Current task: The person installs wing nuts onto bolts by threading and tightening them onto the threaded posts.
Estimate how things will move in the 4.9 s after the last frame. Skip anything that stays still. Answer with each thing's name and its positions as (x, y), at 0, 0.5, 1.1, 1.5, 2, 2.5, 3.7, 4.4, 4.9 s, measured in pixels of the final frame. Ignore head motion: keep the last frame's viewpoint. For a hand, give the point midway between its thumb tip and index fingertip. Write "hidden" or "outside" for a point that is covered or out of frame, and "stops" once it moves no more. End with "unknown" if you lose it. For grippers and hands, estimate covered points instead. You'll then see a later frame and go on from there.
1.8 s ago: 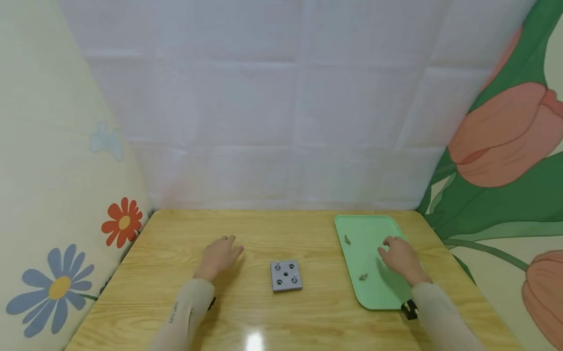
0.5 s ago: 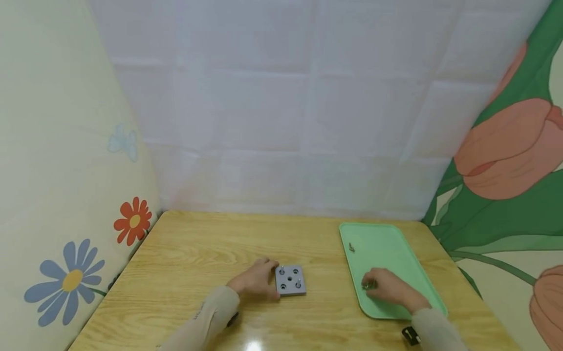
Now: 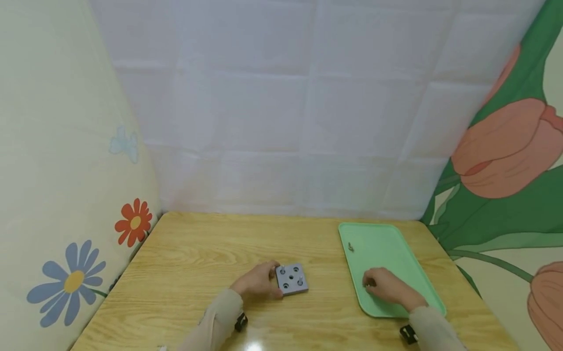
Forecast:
small metal wing nut: (367, 285) (360, 274) (322, 269) (313, 272) (301, 273) stops
right hand: (368, 293) (360, 278) (323, 273) (313, 276) (301, 279) stops

